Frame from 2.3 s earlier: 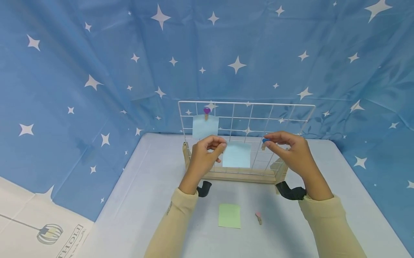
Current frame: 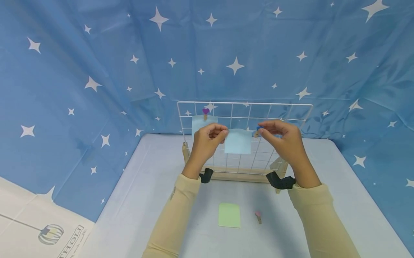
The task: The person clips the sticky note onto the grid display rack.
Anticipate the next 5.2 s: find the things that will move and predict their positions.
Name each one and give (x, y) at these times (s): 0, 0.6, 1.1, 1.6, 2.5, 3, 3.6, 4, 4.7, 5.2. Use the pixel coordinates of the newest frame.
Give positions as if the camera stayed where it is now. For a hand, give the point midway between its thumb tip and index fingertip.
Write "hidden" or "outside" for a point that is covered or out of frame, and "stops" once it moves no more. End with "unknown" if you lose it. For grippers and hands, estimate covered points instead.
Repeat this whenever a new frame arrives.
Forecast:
light blue sticky note: (238, 141) (239, 137) (239, 135) (240, 132) (241, 130) stops
blue heart clothespin: (258, 132) (257, 129) (256, 127) (255, 124) (253, 120) (251, 118) (244, 115) stops
left hand: (232, 131) (232, 126) (232, 124) (232, 122) stops
right hand: (263, 128) (262, 126) (261, 124) (260, 120) (259, 116) (258, 114) (250, 111) (247, 111) (253, 114) (258, 118)

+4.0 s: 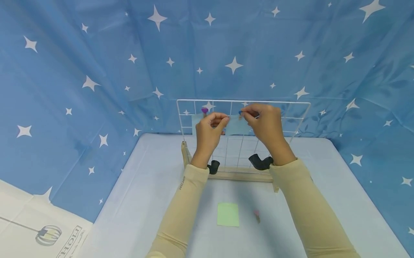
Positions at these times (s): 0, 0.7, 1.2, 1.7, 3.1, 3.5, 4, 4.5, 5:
left hand: (232, 118) (232, 119) (231, 120) (230, 124) (229, 150) (228, 155) (228, 162) (228, 168) (227, 174)
right hand: (245, 111) (252, 113) (257, 118) (258, 126) (260, 151) (263, 157) (265, 162) (267, 168) (268, 173)

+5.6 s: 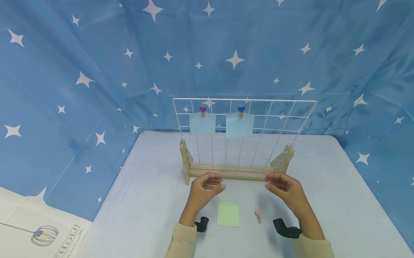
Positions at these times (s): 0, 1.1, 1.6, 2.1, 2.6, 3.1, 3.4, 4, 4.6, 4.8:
green sticky note: (228, 214) (228, 214) (228, 214) (228, 214) (228, 214) (228, 214) (229, 214) (227, 208) (230, 199) (231, 197)
pink heart clothespin: (258, 216) (258, 216) (258, 216) (258, 216) (258, 216) (258, 216) (259, 216) (261, 213) (269, 199) (271, 196)
left hand: (226, 182) (224, 193) (224, 199) (222, 201) (222, 205) (222, 206) (221, 206) (219, 201) (222, 191) (223, 189)
right hand: (270, 182) (269, 194) (268, 200) (266, 206) (263, 212) (261, 214) (262, 213) (266, 213) (274, 198) (275, 196)

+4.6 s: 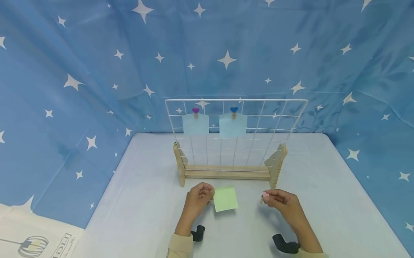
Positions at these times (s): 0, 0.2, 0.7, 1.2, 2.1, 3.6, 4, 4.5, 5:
green sticky note: (225, 199) (226, 197) (227, 195) (229, 193) (232, 191) (242, 182) (243, 182) (245, 180) (248, 177)
pink heart clothespin: (264, 198) (265, 195) (267, 191) (270, 189) (271, 185) (276, 175) (277, 172) (278, 170) (278, 167)
left hand: (217, 192) (218, 190) (219, 186) (220, 184) (225, 181) (235, 171) (236, 170) (239, 169) (241, 165)
right hand: (269, 197) (270, 195) (271, 189) (273, 186) (274, 183) (279, 172) (280, 169) (281, 167) (281, 164)

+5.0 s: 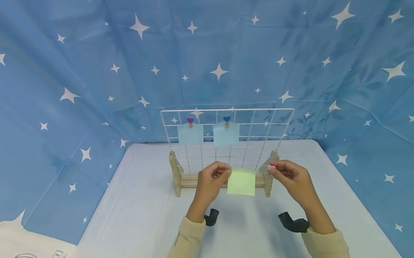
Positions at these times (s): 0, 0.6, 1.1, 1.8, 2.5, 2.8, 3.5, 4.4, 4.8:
green sticky note: (242, 182) (244, 178) (247, 174) (250, 168) (252, 166) (253, 162) (254, 158) (253, 154) (255, 150)
pink heart clothespin: (270, 171) (272, 167) (274, 164) (277, 157) (278, 154) (280, 151) (279, 145) (277, 140) (277, 138)
left hand: (235, 171) (237, 168) (240, 164) (242, 159) (244, 156) (245, 153) (247, 149) (246, 143) (248, 140)
right hand: (273, 169) (275, 164) (277, 160) (280, 154) (282, 151) (283, 147) (282, 141) (280, 137) (281, 134)

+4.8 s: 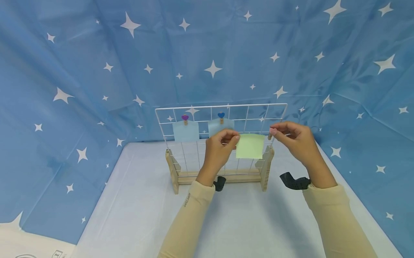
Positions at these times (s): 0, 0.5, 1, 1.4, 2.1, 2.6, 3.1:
green sticky note: (250, 146) (253, 142) (254, 138) (255, 136) (254, 131) stops
pink heart clothespin: (271, 133) (273, 129) (272, 128) (272, 125) (270, 121) (267, 117) (258, 117)
left hand: (243, 136) (246, 131) (246, 127) (247, 125) (247, 122) stops
right hand: (275, 130) (277, 125) (277, 123) (277, 120) (276, 118) (274, 115) (262, 114)

